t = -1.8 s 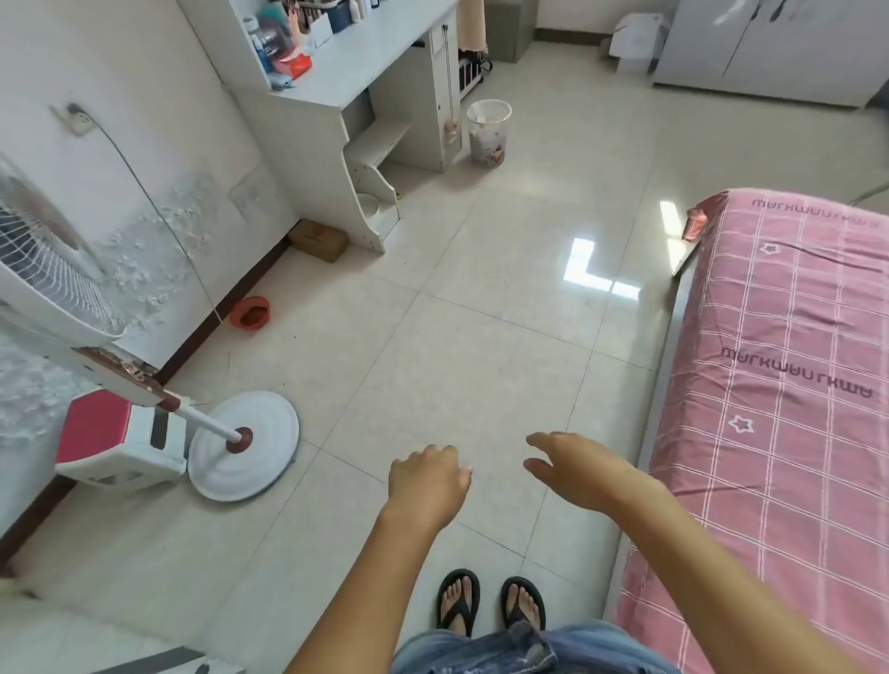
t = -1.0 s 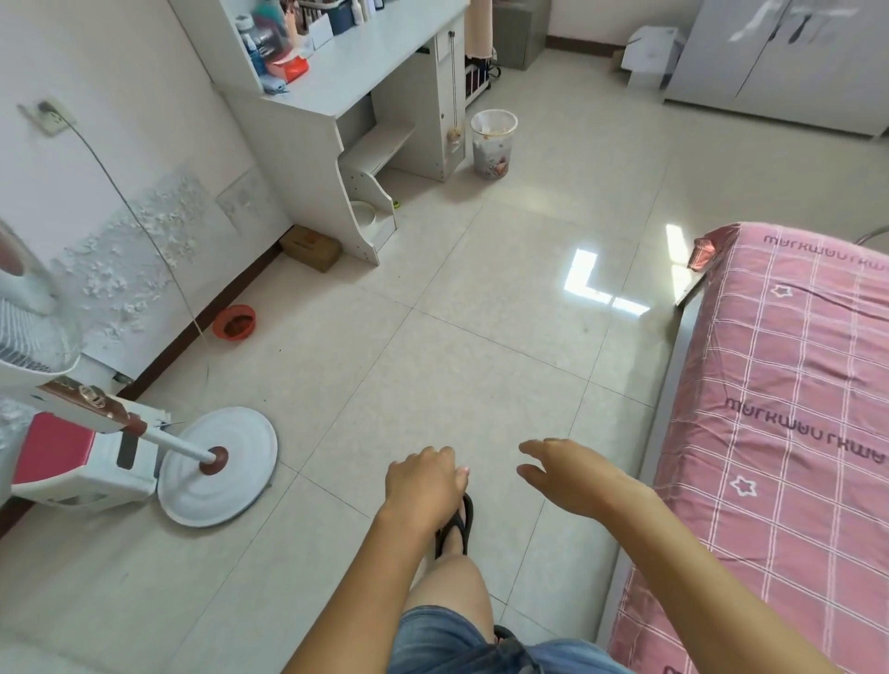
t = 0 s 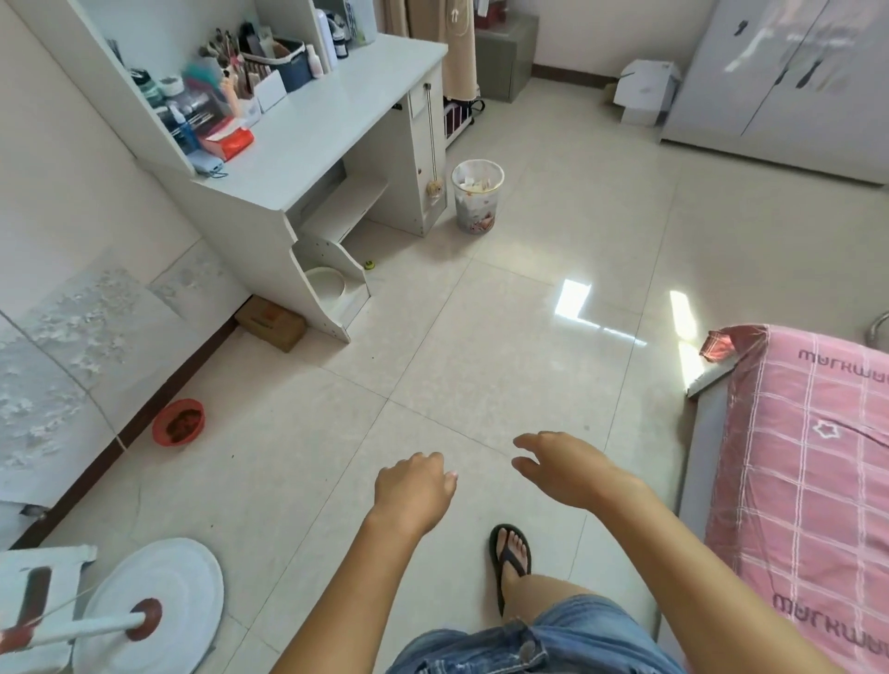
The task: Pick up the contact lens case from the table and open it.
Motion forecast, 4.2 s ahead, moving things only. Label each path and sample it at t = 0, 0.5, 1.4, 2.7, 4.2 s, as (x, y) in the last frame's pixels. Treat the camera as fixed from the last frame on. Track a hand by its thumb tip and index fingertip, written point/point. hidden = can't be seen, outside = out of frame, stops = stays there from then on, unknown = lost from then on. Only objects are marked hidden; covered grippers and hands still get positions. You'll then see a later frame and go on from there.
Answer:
left hand: (450, 463)/(435, 466) (471, 323)/(458, 332) (426, 168)/(417, 181) (298, 80)/(295, 95) (211, 106)/(191, 93)
right hand: (515, 450)/(512, 430) (516, 318)/(517, 320) (458, 157)/(463, 166) (320, 68)/(318, 79) (190, 86)/(168, 76)

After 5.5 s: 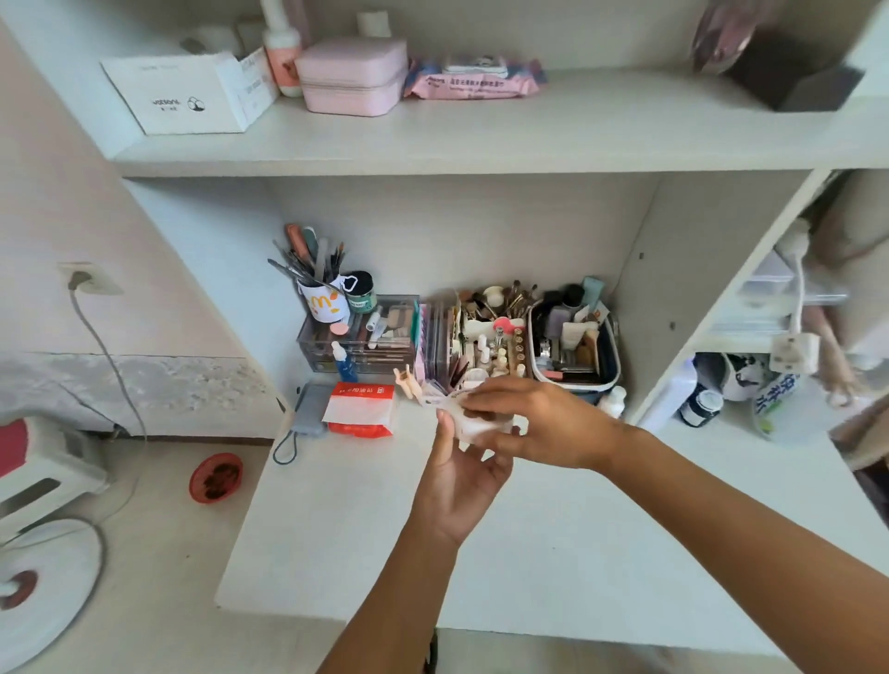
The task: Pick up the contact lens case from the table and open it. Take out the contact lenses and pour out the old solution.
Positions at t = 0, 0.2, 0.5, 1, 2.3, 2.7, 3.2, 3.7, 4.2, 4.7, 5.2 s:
round white mirrored case: (474, 421) (511, 455) (517, 473) (508, 477) (489, 467) stops
clear two-well contact lens holder: hidden hidden hidden (502, 476) (488, 492) (489, 492) (492, 487) (544, 511) (552, 517) stops
small white lens cap with orange print: hidden hidden hidden (485, 472) (479, 491) (480, 491) (482, 486) (534, 507) (544, 514) stops
small white lens cap: hidden hidden hidden (516, 473) (498, 494) (500, 494) (501, 489) (554, 514) (560, 519) stops
left hand: (461, 405)/(494, 398) (491, 440)/(518, 421) (512, 463)/(531, 439) (489, 476)/(506, 438) (509, 524)/(476, 470) (495, 508)/(471, 471) (494, 500)/(468, 465) (520, 520)/(528, 500) (539, 516)/(542, 492) (540, 522)/(533, 495) (522, 536)/(524, 492)
right hand: (481, 443)/(464, 406) (506, 473)/(495, 437) (513, 477)/(496, 441) (510, 425)/(492, 403) (493, 426)/(491, 425) (504, 490)/(515, 477) (502, 492)/(514, 493) (553, 518)/(564, 524) (561, 530)/(564, 519) (557, 526)/(567, 521) (560, 529)/(569, 525)

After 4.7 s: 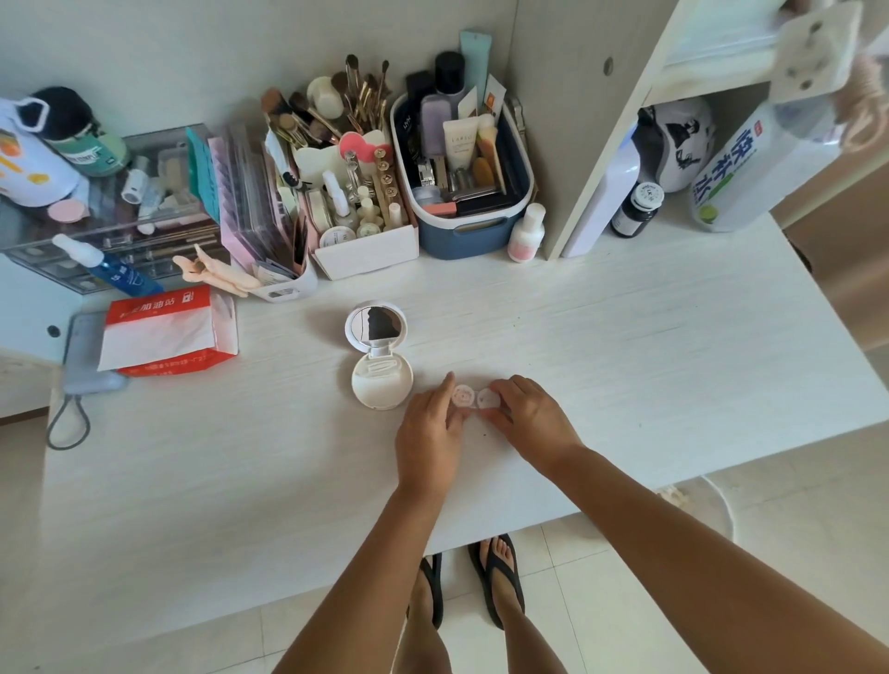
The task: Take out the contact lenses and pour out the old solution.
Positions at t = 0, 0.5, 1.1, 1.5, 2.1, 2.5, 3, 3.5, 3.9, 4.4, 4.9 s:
clear two-well contact lens holder: (475, 399) (475, 398) (476, 398) (478, 396) (500, 395) (497, 394) (494, 393) (490, 394) (491, 394) stops
small white lens cap with orange print: (463, 396) (463, 396) (463, 397) (466, 390) (460, 357) stops
small white lens cap: (488, 399) (487, 398) (488, 397) (489, 397) (512, 393) (510, 391) (508, 389) (504, 389) (505, 389) stops
left hand: (463, 410)/(448, 379) (443, 434)/(435, 381) (455, 417)/(449, 367) (466, 402)/(464, 367) (467, 374)/(452, 345) (496, 414)/(478, 389) (498, 405)/(483, 388) (500, 398)/(483, 388) stops
right hand: (485, 407)/(496, 396) (488, 410)/(498, 401) (491, 406)/(496, 399) (493, 402)/(498, 401) (521, 410)/(519, 393) (513, 413)/(517, 395) (518, 391)/(514, 394) (526, 401)/(509, 390) (531, 388)/(507, 383) (513, 407)/(500, 352) (499, 403)/(511, 366)

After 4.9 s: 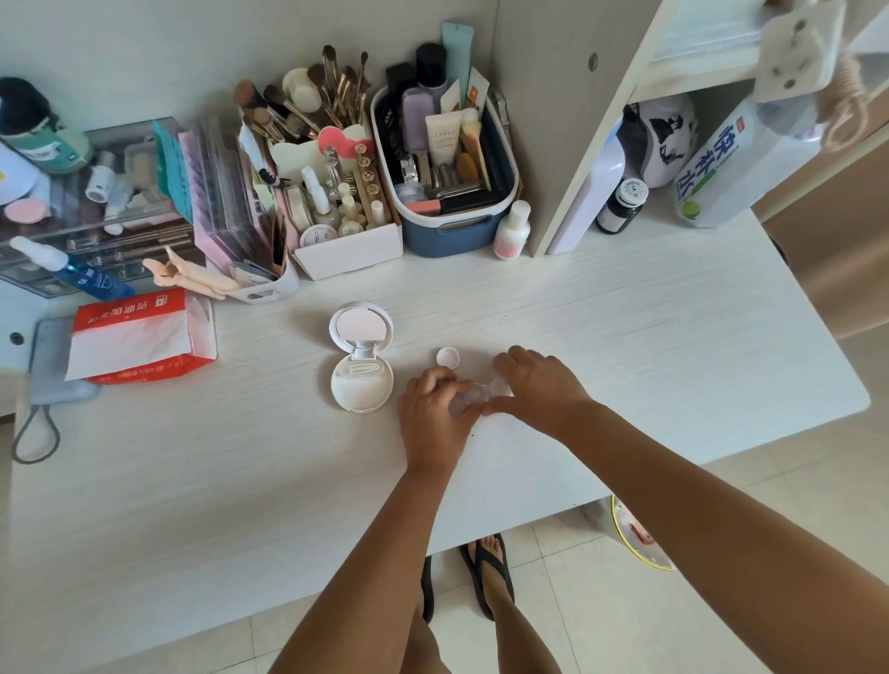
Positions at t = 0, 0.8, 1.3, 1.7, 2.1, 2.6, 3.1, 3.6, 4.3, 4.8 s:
clear two-well contact lens holder: (485, 392) (482, 392) (486, 393) (487, 394) (489, 393) (517, 399) (743, 500) (838, 555) (849, 537) hidden
small white lens cap: (499, 386) (496, 386) (522, 361) (528, 360) (517, 363) stops
left hand: (484, 397)/(471, 389) (484, 403)/(470, 391) (486, 402)/(472, 391) (486, 402)/(473, 387) (487, 402)/(475, 382) (514, 408)/(503, 386) (741, 510)/(723, 465) (738, 493)/(767, 431) (725, 488)/(770, 430) (744, 491)/(767, 429)
right hand: (487, 403)/(498, 366) (500, 412)/(500, 383) (517, 375)/(513, 350) (519, 376)/(527, 353) (518, 376)/(519, 364) (532, 422)/(533, 381) (736, 524)/(758, 493) (842, 575)/(845, 549) (886, 580)/(842, 558) (876, 592)/(861, 547)

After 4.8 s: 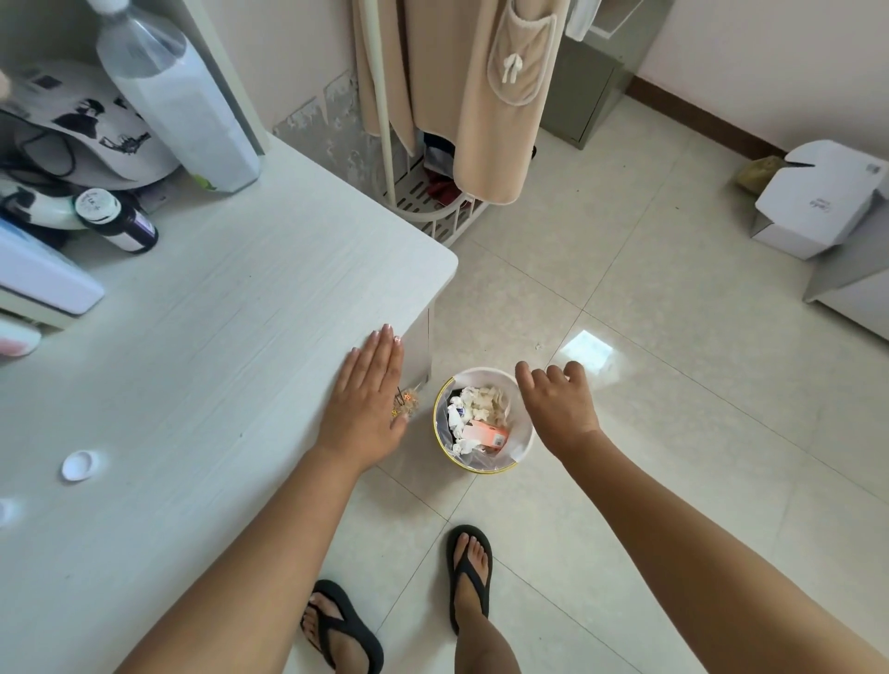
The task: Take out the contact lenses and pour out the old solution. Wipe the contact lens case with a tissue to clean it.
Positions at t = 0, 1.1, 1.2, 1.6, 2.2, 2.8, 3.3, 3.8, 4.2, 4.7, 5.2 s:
left hand: (402, 410)/(392, 341) outside outside outside outside unknown
right hand: (553, 410)/(534, 378) outside outside outside outside outside outside outside outside outside outside

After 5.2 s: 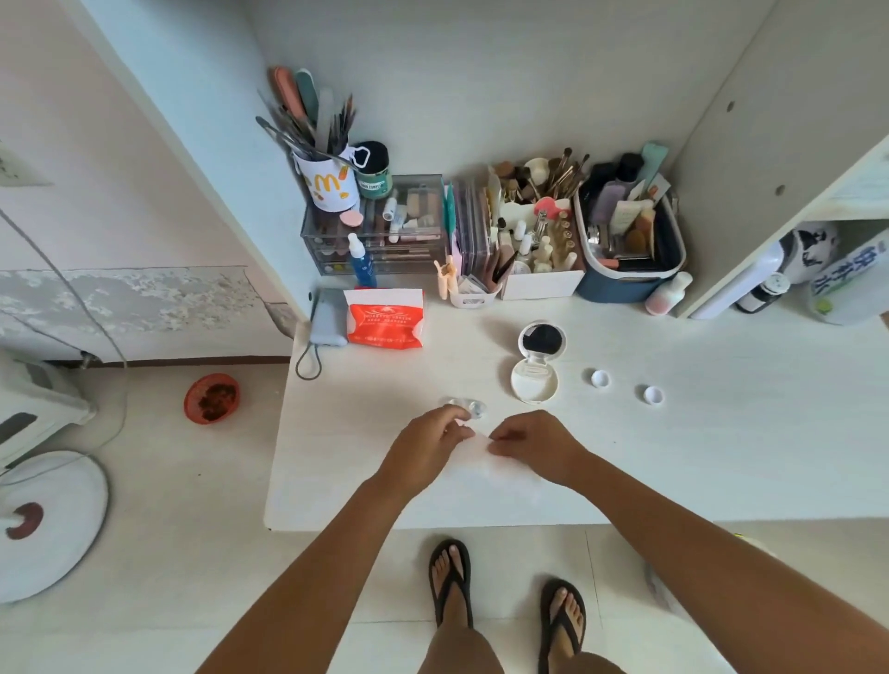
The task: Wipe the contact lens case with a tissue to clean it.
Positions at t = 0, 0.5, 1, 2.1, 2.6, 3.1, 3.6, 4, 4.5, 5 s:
clear two-well contact lens holder: (464, 407) (466, 408) (527, 330) (766, 235) (806, 216) (802, 245) (816, 262) (804, 251) (791, 248) (813, 248)
white tissue: (489, 461) (517, 422) (551, 329) (792, 200) (809, 172) (803, 195) (788, 213) (800, 197) (800, 189) (838, 181)
left hand: (464, 425)/(461, 422) (459, 414)/(454, 400) (533, 342)/(535, 318) (740, 191)/(765, 166) (808, 156)/(820, 142) (808, 196)/(799, 141) (838, 207)/(800, 174) (815, 203)/(796, 152) (785, 234)/(810, 142) (814, 212)/(844, 160)
right hand: (494, 445)/(493, 444) (538, 412)/(520, 406) (560, 320)/(556, 304) (819, 172)/(759, 180) (834, 165)/(832, 129) (817, 181)/(817, 194) (833, 213)/(801, 208) (840, 192)/(811, 187) (817, 187)/(814, 203) (833, 179)/(837, 198)

